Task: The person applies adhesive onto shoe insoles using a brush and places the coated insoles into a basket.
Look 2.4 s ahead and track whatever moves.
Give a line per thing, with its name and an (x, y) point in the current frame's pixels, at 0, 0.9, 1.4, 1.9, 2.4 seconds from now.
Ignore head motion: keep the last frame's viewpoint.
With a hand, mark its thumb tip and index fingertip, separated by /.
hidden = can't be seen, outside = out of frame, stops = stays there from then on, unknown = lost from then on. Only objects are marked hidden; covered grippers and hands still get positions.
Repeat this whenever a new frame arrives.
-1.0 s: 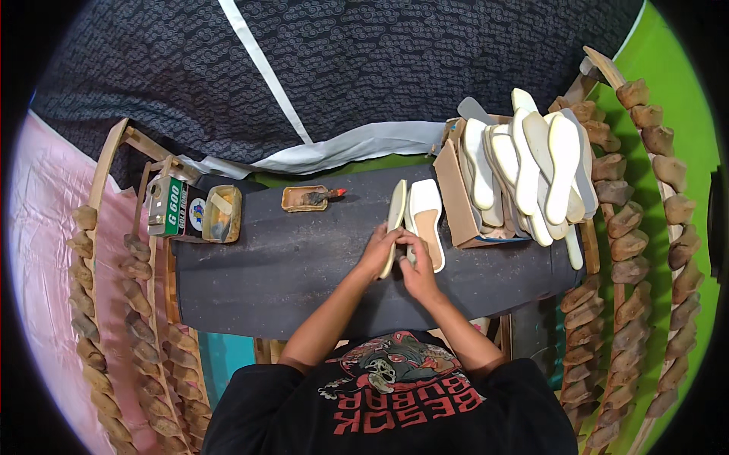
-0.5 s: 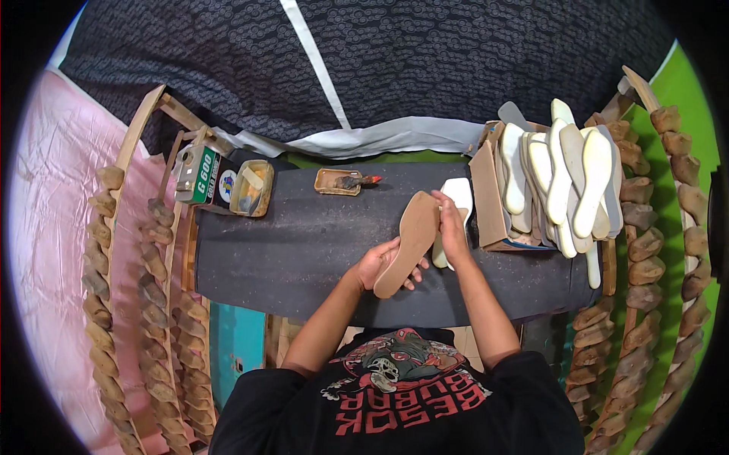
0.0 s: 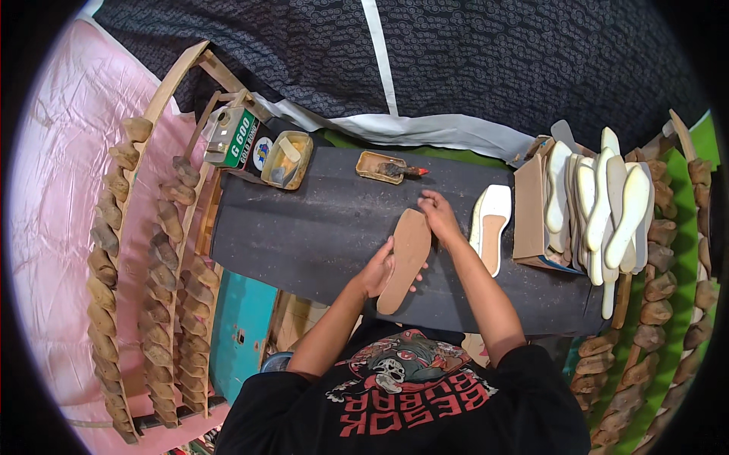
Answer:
tan-backed shoe insole: (406, 260) (349, 242) (356, 240) (374, 234) (377, 223)
red-handled glue brush: (406, 171) (397, 162) (408, 160) (397, 157) (376, 211)
left hand: (390, 234)/(425, 252) (335, 217)/(369, 234) (338, 217)/(374, 226) (356, 212)/(389, 211) (356, 197)/(392, 198)
right hand: (419, 198)/(424, 191) (400, 159)/(403, 155) (411, 155)/(410, 154) (409, 153)/(407, 149) (379, 222)/(378, 210)

